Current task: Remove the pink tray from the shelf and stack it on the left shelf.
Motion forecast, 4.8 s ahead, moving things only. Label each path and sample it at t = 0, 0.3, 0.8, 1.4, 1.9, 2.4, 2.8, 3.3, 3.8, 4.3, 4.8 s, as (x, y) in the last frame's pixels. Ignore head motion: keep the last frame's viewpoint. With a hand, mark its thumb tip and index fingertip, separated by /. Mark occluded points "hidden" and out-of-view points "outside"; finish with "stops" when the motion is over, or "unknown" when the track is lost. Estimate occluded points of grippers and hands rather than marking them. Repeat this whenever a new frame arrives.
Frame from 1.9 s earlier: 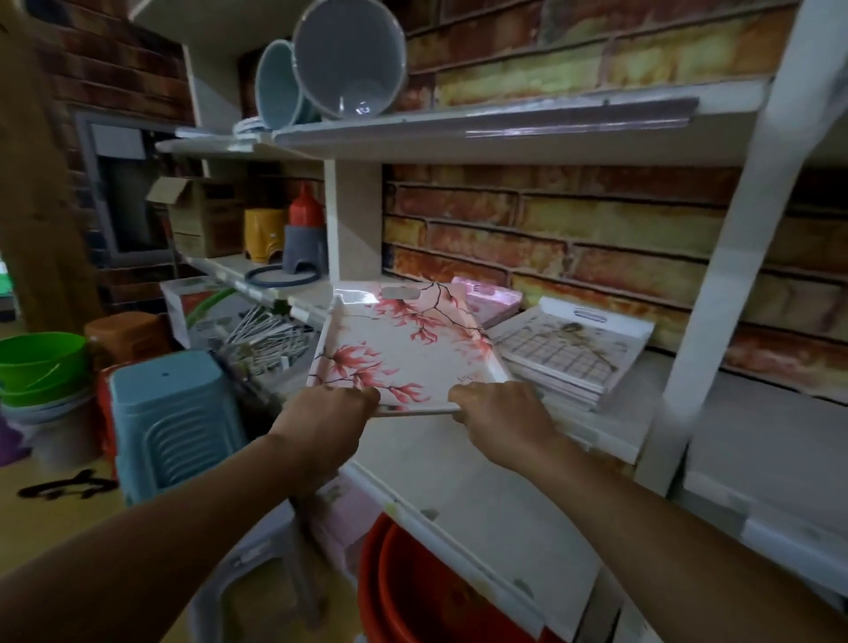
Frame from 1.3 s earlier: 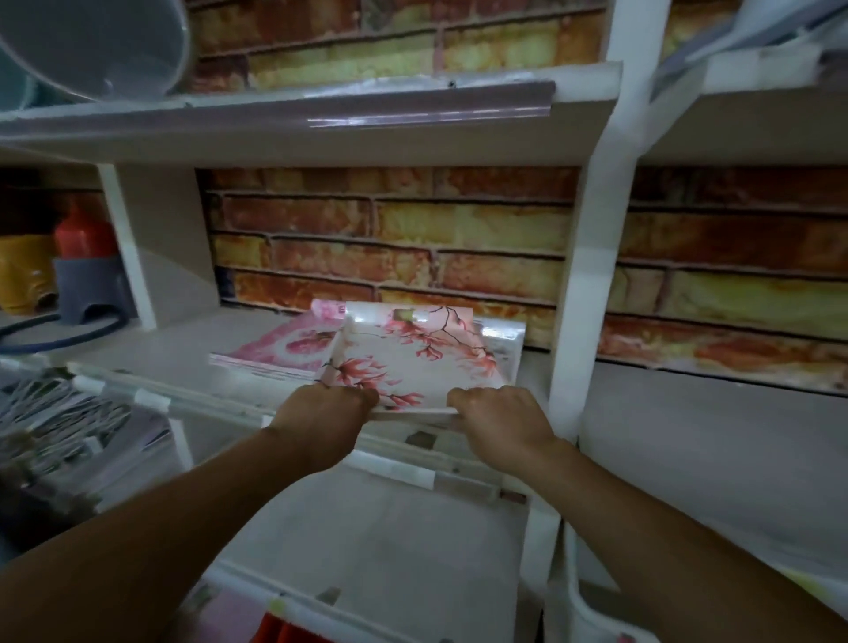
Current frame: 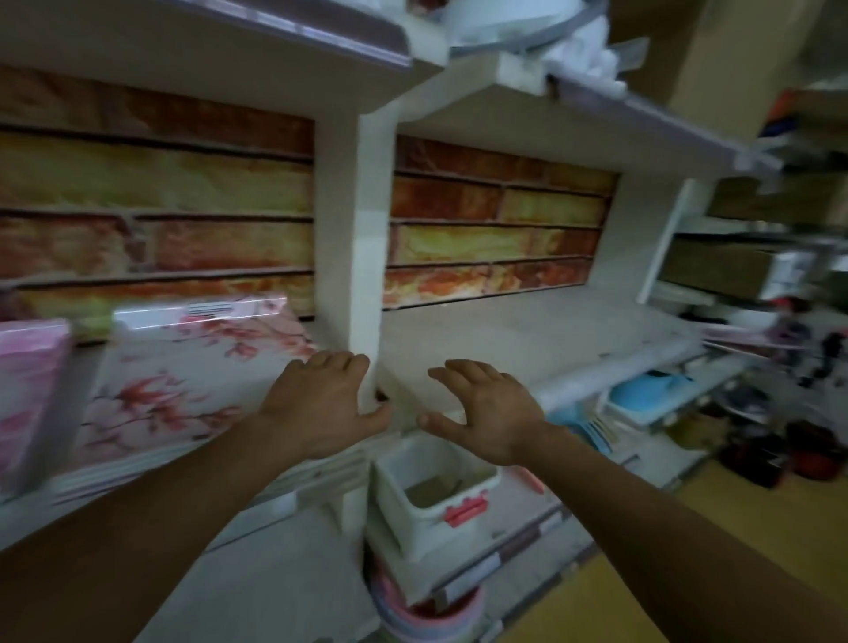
left hand: (394, 408)/(367, 364) (565, 429)/(523, 379) outside outside outside outside outside outside outside outside outside/(824, 308)
right hand: (421, 414)/(430, 365) (600, 444)/(600, 392) outside outside outside outside outside outside outside outside outside/(846, 303)

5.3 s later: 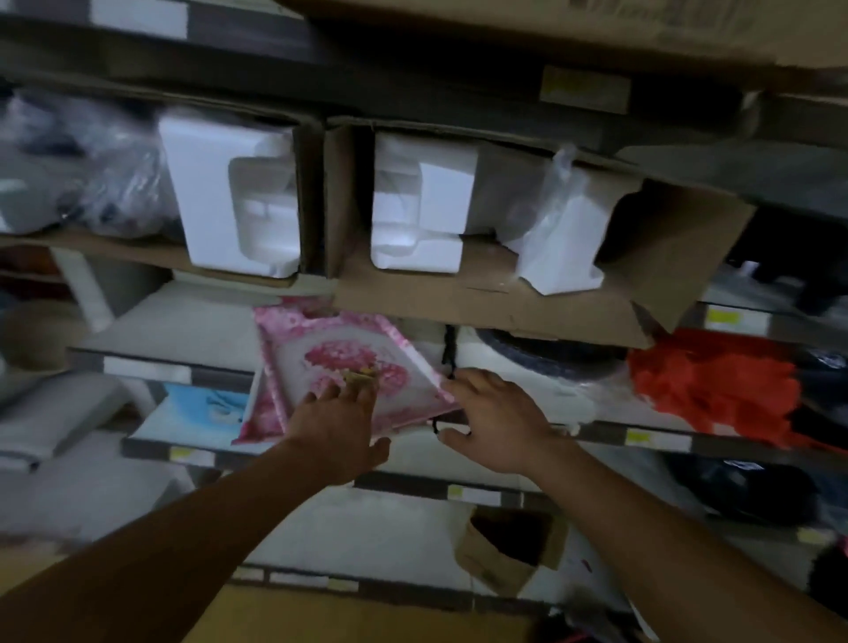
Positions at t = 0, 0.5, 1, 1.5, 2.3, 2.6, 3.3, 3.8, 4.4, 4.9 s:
pink-bordered tray with peony print: (347, 367) (347, 372) (266, 379) outside outside outside hidden hidden hidden hidden
left hand: (391, 433)/(370, 378) (351, 424)/(359, 409) (273, 464)/(280, 439) outside unknown
right hand: (436, 428)/(439, 380) (423, 413)/(427, 411) (377, 416)/(376, 411) (72, 518)/(72, 513) outside outside outside unknown

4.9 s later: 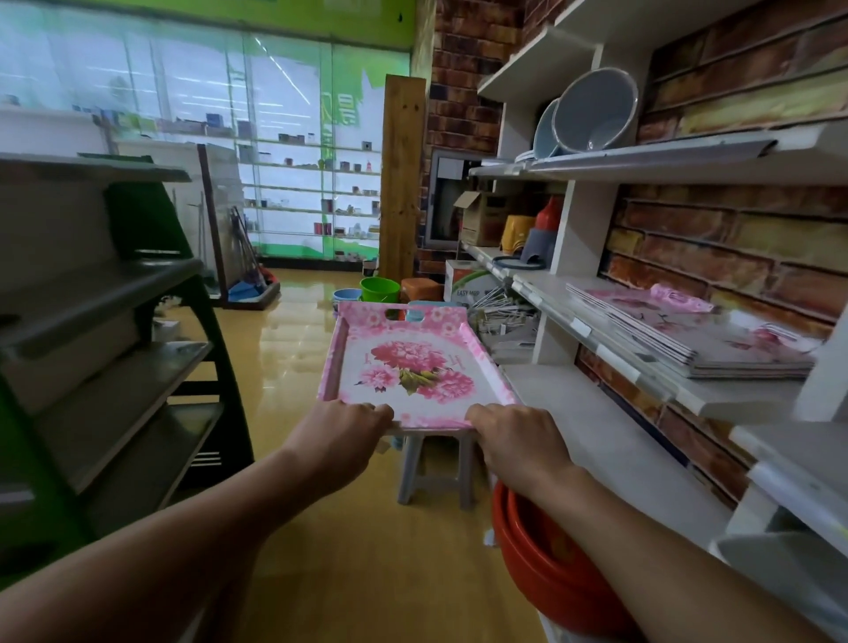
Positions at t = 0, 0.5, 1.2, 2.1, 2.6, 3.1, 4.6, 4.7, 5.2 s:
pink-bordered tray with peony print: (408, 369) (417, 316) (461, 281) (597, 275) (666, 297) (667, 301) hidden hidden hidden
left hand: (384, 414)/(390, 407) (396, 348)/(402, 343) (439, 303)/(446, 303) (561, 287)/(570, 290) (632, 304)/(641, 307) (631, 326)/(649, 321) (601, 623)/outside outside unknown
right hand: (485, 424)/(477, 425) (465, 360)/(461, 358) (501, 325)/(500, 317) (622, 336)/(616, 320) (676, 329)/(678, 329) (630, 322)/(672, 337) (543, 621)/outside outside unknown

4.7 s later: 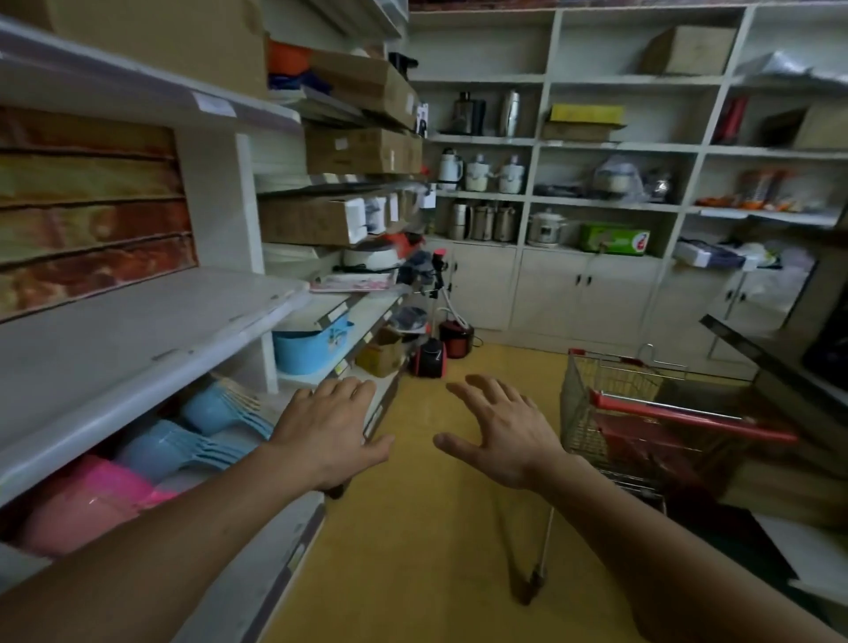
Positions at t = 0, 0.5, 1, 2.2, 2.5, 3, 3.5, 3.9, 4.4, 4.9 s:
white tray with pink orchids: (354, 281) (354, 281) (354, 281) (354, 281) (354, 281) (354, 281) (354, 281) (358, 283) (372, 276) (394, 283)
left hand: (399, 429)/(379, 374) (432, 338)/(423, 306) (470, 302)/(459, 281) (460, 258)/(452, 249) (463, 252)/(453, 244) (438, 251)/(427, 245) (406, 258)/(393, 254) (391, 287)/(382, 286) (402, 271)/(394, 268) (432, 276)/(424, 278)
right hand: (435, 433)/(447, 376) (452, 339)/(466, 308) (486, 302)/(495, 280) (472, 260)/(475, 246) (474, 253)/(475, 241) (449, 250)/(445, 240) (414, 254)/(407, 244) (399, 277)/(387, 272) (406, 275)/(402, 274) (412, 276)/(414, 273)

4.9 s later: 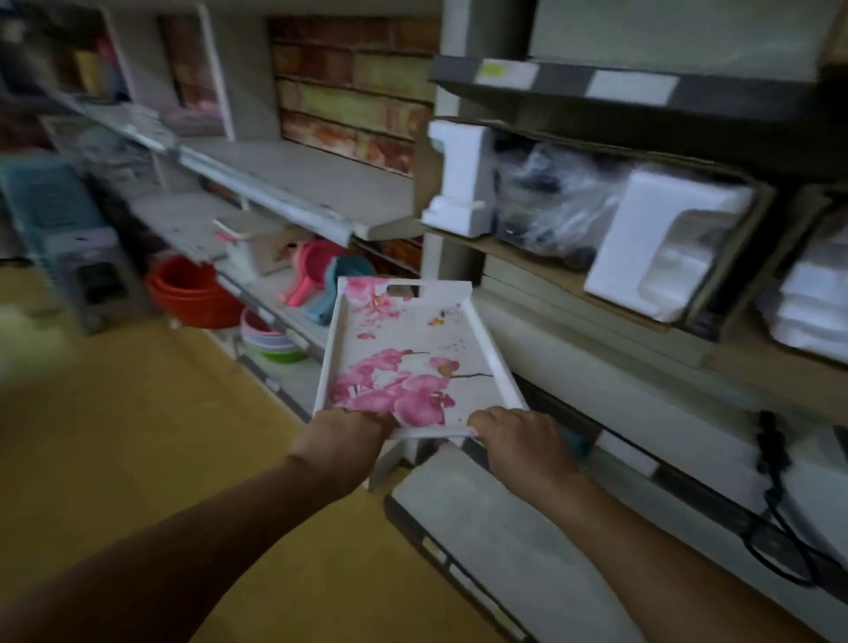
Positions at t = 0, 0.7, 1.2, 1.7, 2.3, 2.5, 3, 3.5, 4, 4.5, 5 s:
white tray with pink orchids: (408, 355) (157, 271) (40, 224) outside outside outside outside outside outside (9, 83) (87, 78)
left hand: (377, 428)/(397, 416) (102, 321)/(137, 312) outside/(33, 262) outside outside outside outside outside outside outside (54, 87)/(67, 88)
right hand: (492, 443)/(488, 441) (240, 320)/(230, 317) (154, 273)/(141, 266) (94, 227)/(83, 221) (17, 186)/(9, 182) (3, 176)/outside (3, 153)/outside outside (10, 126)/(0, 120) (50, 112)/(42, 108) (103, 113)/(95, 105)

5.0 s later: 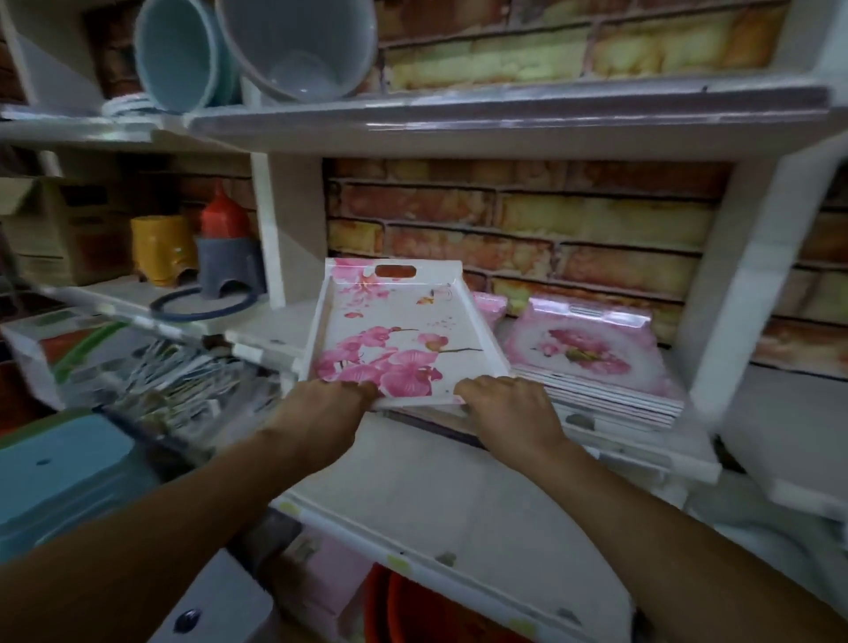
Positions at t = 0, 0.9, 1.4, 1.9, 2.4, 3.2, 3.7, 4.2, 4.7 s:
white tray with pink orchids: (398, 331) (581, 334) (571, 339) (571, 341) (573, 342) (574, 343) (566, 344) stops
left hand: (356, 394)/(381, 382) (545, 354)/(557, 350) (548, 387)/(548, 376) (535, 393)/(546, 363) (516, 409)/(527, 376) (528, 399)/(536, 369) (500, 399)/(503, 348) (395, 362)/(398, 335) (392, 344)/(402, 332)
right hand: (498, 432)/(478, 416) (641, 377)/(624, 362) (600, 393)/(602, 383) (605, 414)/(619, 386) (615, 419)/(627, 401) (615, 418)/(630, 402) (566, 406)/(592, 365) (429, 358)/(446, 335) (445, 366)/(444, 350)

